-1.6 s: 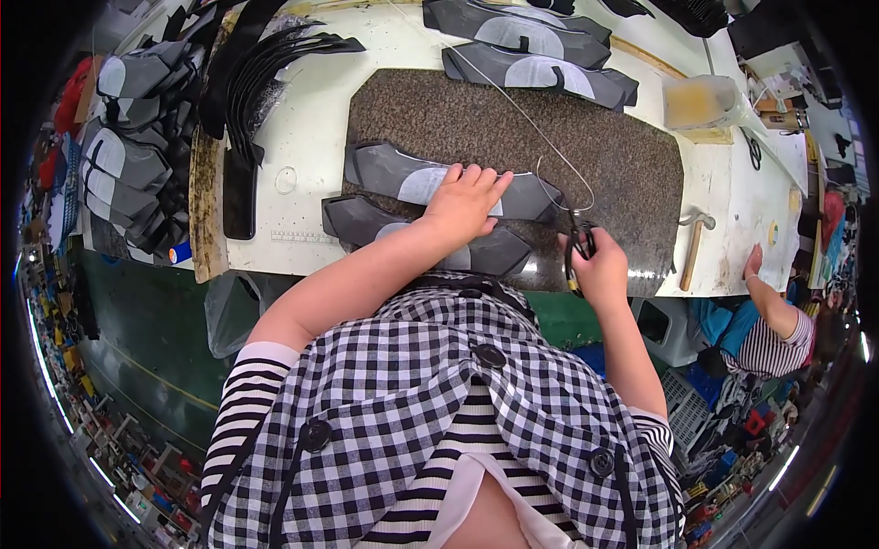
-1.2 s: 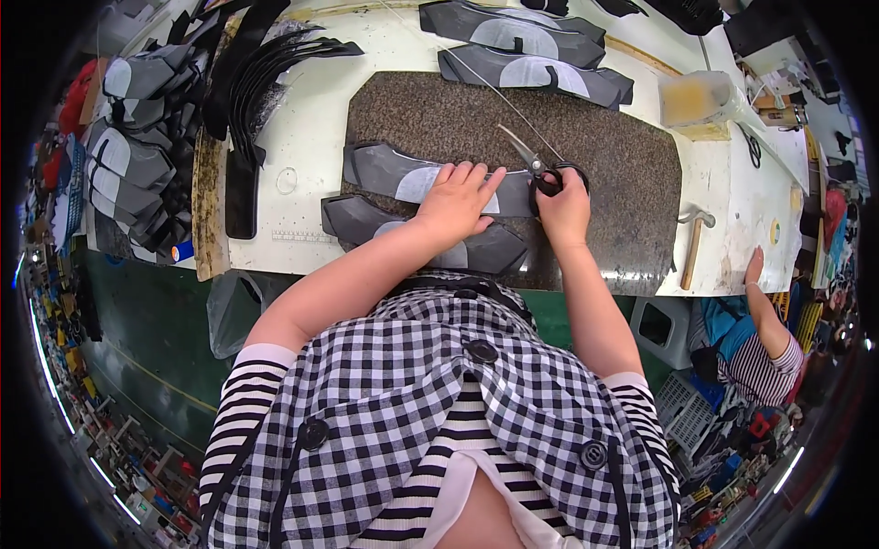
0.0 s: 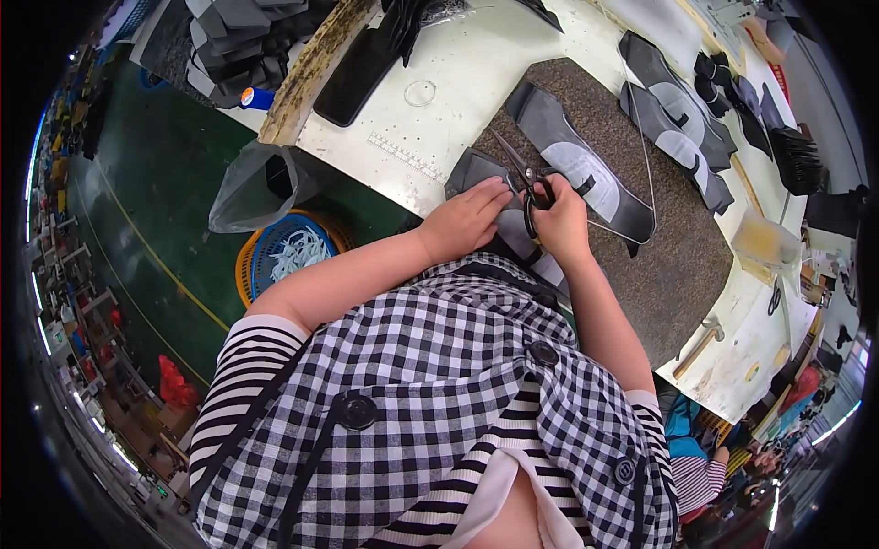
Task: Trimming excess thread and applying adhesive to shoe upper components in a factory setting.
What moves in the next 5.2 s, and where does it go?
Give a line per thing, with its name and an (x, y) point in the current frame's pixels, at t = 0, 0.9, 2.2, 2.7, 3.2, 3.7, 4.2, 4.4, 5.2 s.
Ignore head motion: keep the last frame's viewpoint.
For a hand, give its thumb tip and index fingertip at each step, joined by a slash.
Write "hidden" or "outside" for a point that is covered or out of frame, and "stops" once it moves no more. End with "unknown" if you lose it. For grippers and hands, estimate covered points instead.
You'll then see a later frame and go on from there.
black-handled scissors: (529, 178) (573, 305) (601, 269) (607, 264) (593, 316) (593, 313) (604, 301) (589, 260) (758, 372)
thin white cord: (651, 192) (626, 194) (604, 195) (602, 193) (603, 200) (603, 196) (603, 193) (606, 172) (736, 249)
gray shoe upper with light patch: (581, 172) (581, 172) (581, 172) (581, 172) (581, 172) (581, 172) (581, 172) (581, 172) (613, 188)
gray shoe upper with light patch: (514, 226) (529, 242) (531, 244) (522, 240) (529, 242) (527, 241) (528, 239) (527, 239) (573, 205)
left hand: (495, 227)/(509, 198) (492, 219)/(507, 195) (499, 228)/(529, 204) (526, 266)/(564, 249) (534, 266)/(571, 256) (534, 269)/(573, 257) (536, 267)/(574, 256) (533, 267)/(569, 248) (555, 208)/(601, 201)
right hand: (531, 205)/(539, 189) (590, 313)/(597, 303) (594, 283)/(606, 279) (600, 280)/(613, 275) (582, 335)/(601, 334) (580, 332)/(601, 335) (591, 319)/(608, 313) (600, 280)/(611, 272) (726, 365)/(728, 366)

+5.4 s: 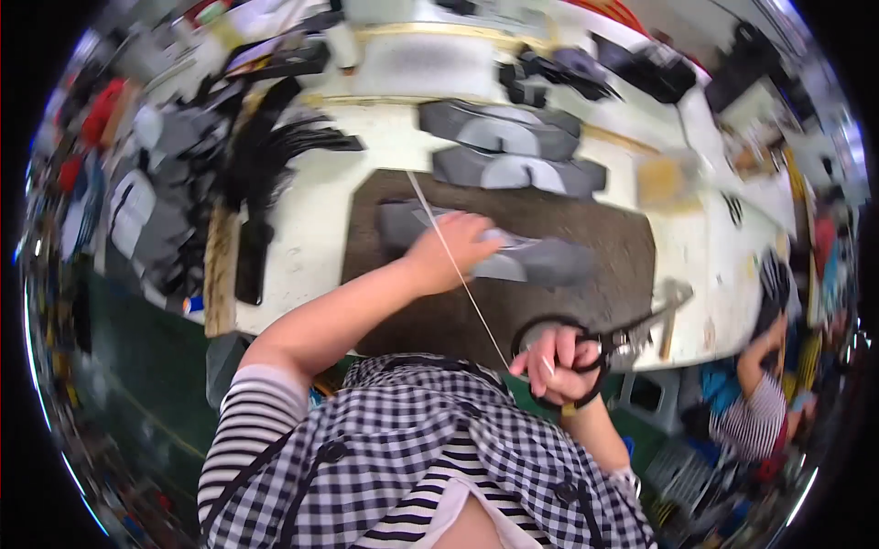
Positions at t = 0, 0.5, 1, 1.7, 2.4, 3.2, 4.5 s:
black-handled scissors: (611, 343) (594, 321) (504, 315) (653, 255) (475, 280) (629, 260) (410, 243)
thin white cord: (457, 270) (467, 257) (420, 255) (451, 221) (474, 194) (503, 233) (508, 206)
gray shoe upper with light patch: hidden hidden hidden (342, 260) (408, 315) (438, 300) (433, 299)
gray shoe upper with light patch: hidden hidden hidden (390, 246) (403, 307) (431, 342) (431, 342)
left hand: (475, 268)/(502, 241) (442, 296)/(448, 285) (163, 118)/(172, 89) (328, 278)/(344, 221) (413, 312)/(431, 291) (437, 331)/(457, 300) (405, 309)/(400, 274)
right hand: (544, 377)/(571, 367) (535, 360)/(555, 342) (461, 340)/(480, 329) (637, 263)/(648, 268) (459, 301)/(466, 288) (594, 263)/(605, 262) (423, 267)/(427, 254)

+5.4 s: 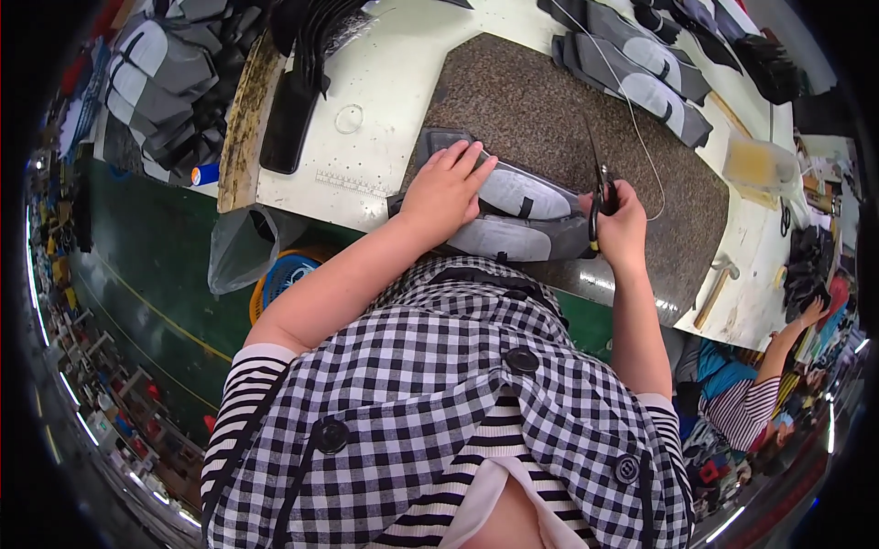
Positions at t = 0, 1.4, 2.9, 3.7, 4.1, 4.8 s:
black-handled scissors: (603, 183) (606, 258) (677, 257) (550, 185) (478, 139) (480, 135)
thin white cord: (641, 141) (653, 164) (651, 157) (628, 120) stops
gray shoe upper with light patch: (522, 194) (506, 195) (512, 196) (540, 171) stops
gray shoe upper with light patch: (499, 239) (499, 239) (499, 239) (500, 207) (507, 207) (498, 206)
left hand: (474, 196)/(495, 158) (537, 232)/(572, 192) (544, 228)/(567, 194) (476, 227)/(474, 210) (474, 222)/(469, 181) (472, 222)/(468, 182)
right hand: (582, 199)/(600, 200) (600, 279)/(622, 275) (638, 251)/(652, 245) (517, 207)/(529, 198) (477, 166)/(490, 158) (479, 166)/(492, 156)

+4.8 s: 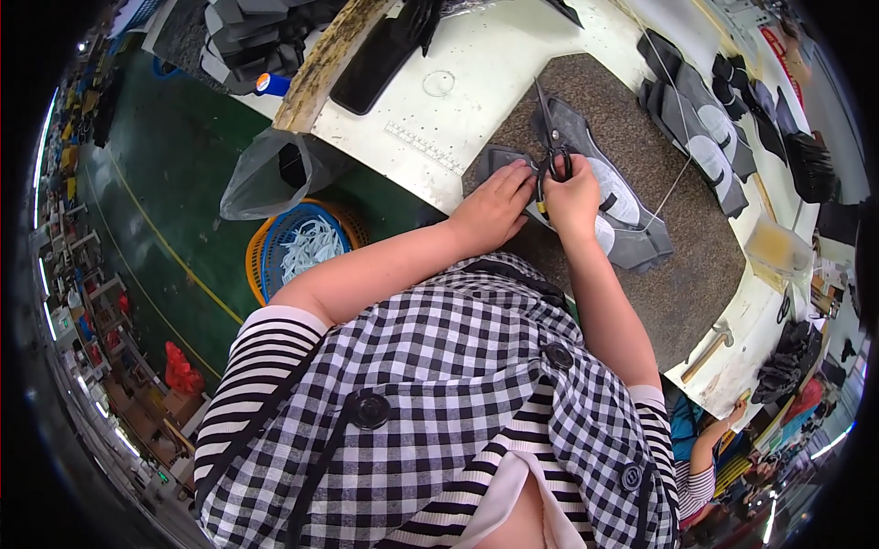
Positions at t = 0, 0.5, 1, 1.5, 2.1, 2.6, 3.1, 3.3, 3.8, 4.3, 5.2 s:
black-handled scissors: (554, 141) (602, 212) (641, 214) (643, 214) (630, 290) (626, 277) (629, 235) (710, 267) (635, 190) (664, 246) (677, 241)
thin white cord: (683, 170) (681, 168) (642, 156) (639, 155) (636, 179) (633, 173) (629, 168) (638, 176) (631, 138) (641, 215) (593, 101)
gray shoe upper with light patch: (608, 189) (608, 189) (608, 189) (608, 189) (608, 189) (608, 189) (608, 189) (608, 189) (604, 197) (666, 145) hidden
gray shoe upper with light patch: (547, 213) (559, 212) (572, 220) (569, 216) (554, 218) (550, 217) (555, 218) (571, 231) (566, 227) (622, 183) hidden
left hand: (522, 219)/(532, 180) (525, 218)/(543, 176) (520, 215)/(549, 182) (594, 259)/(623, 228) (580, 257)/(612, 230) (581, 255)/(610, 230) (571, 258)/(608, 235) (527, 245)/(572, 205) (524, 224)/(569, 200) (540, 185)/(577, 130) (590, 173)/(584, 176)
right hand: (544, 169)/(558, 164) (607, 235)/(617, 218) (635, 237)/(648, 228) (639, 232)/(653, 224) (623, 309)/(640, 307) (618, 299)/(637, 299) (633, 250)/(644, 244) (679, 249)/(689, 256) (625, 207)/(639, 210) (640, 246)/(647, 247) (646, 240)/(654, 240)

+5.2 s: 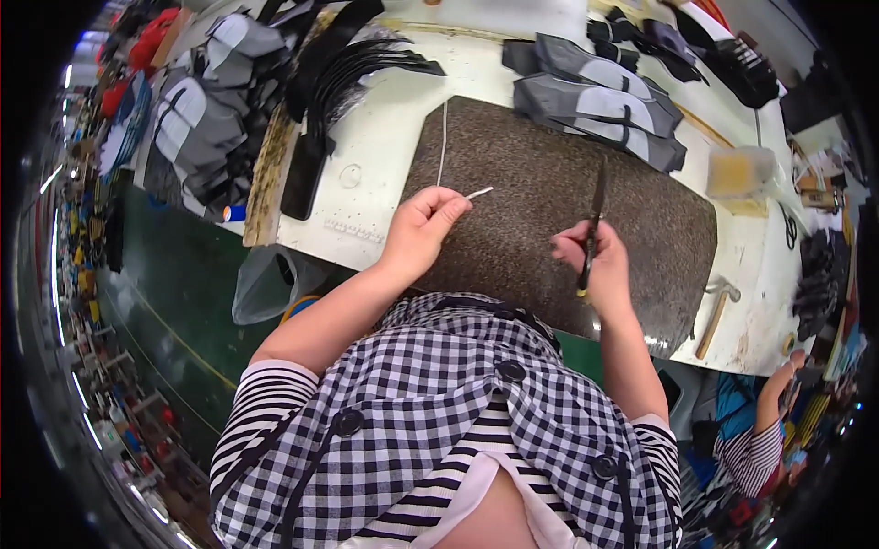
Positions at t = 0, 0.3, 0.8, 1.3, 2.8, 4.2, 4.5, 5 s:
black-handled scissors: (593, 226) (533, 196) (603, 207) (536, 282) (721, 322) (428, 179) (452, 164) (701, 171)
thin white cord: (444, 144) (425, 168) (423, 179) (495, 218) (565, 222) (529, 175) (532, 166) (536, 208)
stack of gray shoe uppers: hidden hidden hidden hidden (399, 161) (369, 178) stops
gray shoe upper with light patch: hidden hidden hidden hidden hidden (347, 132) (182, 238) (434, 256)
left hand: (464, 206)/(466, 210) (477, 243)/(473, 234) (476, 262)/(467, 232) (390, 221)/(392, 204) (424, 208)/(436, 212) (337, 103)/(336, 102) (174, 243)/(173, 226) (515, 242)/(513, 213)
right hand: (558, 240)/(569, 236) (491, 225)/(507, 220) (544, 223)/(557, 222) (519, 311)/(534, 304) (704, 310)/(708, 310) (441, 181)/(436, 170) (446, 171)/(448, 162) (671, 191)/(669, 188)

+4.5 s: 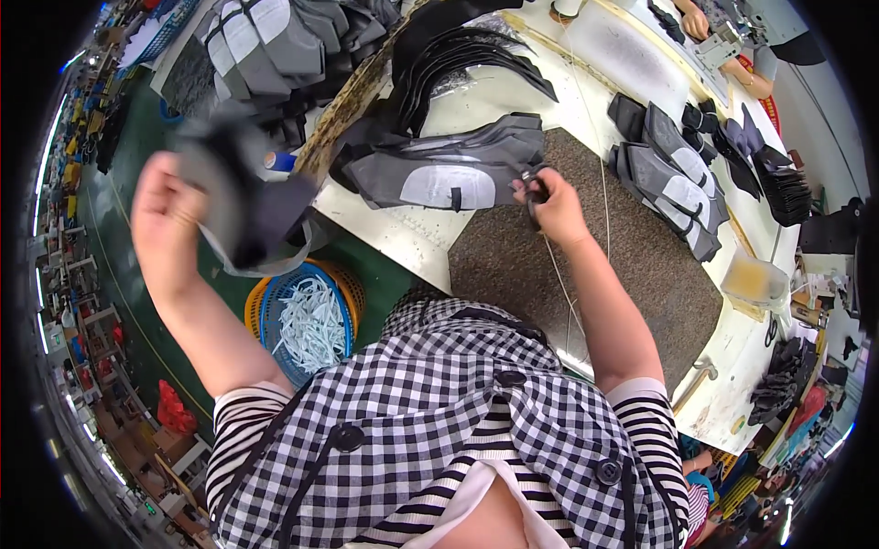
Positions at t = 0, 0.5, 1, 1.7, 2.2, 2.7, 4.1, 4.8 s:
black-handled scissors: (532, 188) (746, 289) (489, 227) (487, 229) (610, 273) (592, 252) (573, 336) (574, 296)
thin white cord: (607, 220) (602, 261) (607, 243) (606, 245) (603, 208) (603, 210) (680, 277) (678, 274)
gray shoe upper with light patch: (227, 185) (491, 274) (503, 286) (504, 286) (516, 283) (511, 275) (489, 286) (482, 287)
left hand: (215, 191)/(215, 164) (577, 287)/(584, 261) (469, 293)/(475, 256) (471, 290)/(475, 255) (470, 290)/(486, 250) (540, 317)/(557, 273) (512, 321)/(545, 287) (503, 324)/(535, 289)
right hand: (523, 193)/(529, 185) (720, 294)/(717, 289) (487, 259)/(498, 248) (497, 254)/(508, 244) (592, 285)/(609, 286) (583, 275)/(597, 272) (567, 359)/(587, 353) (581, 306)/(589, 289)

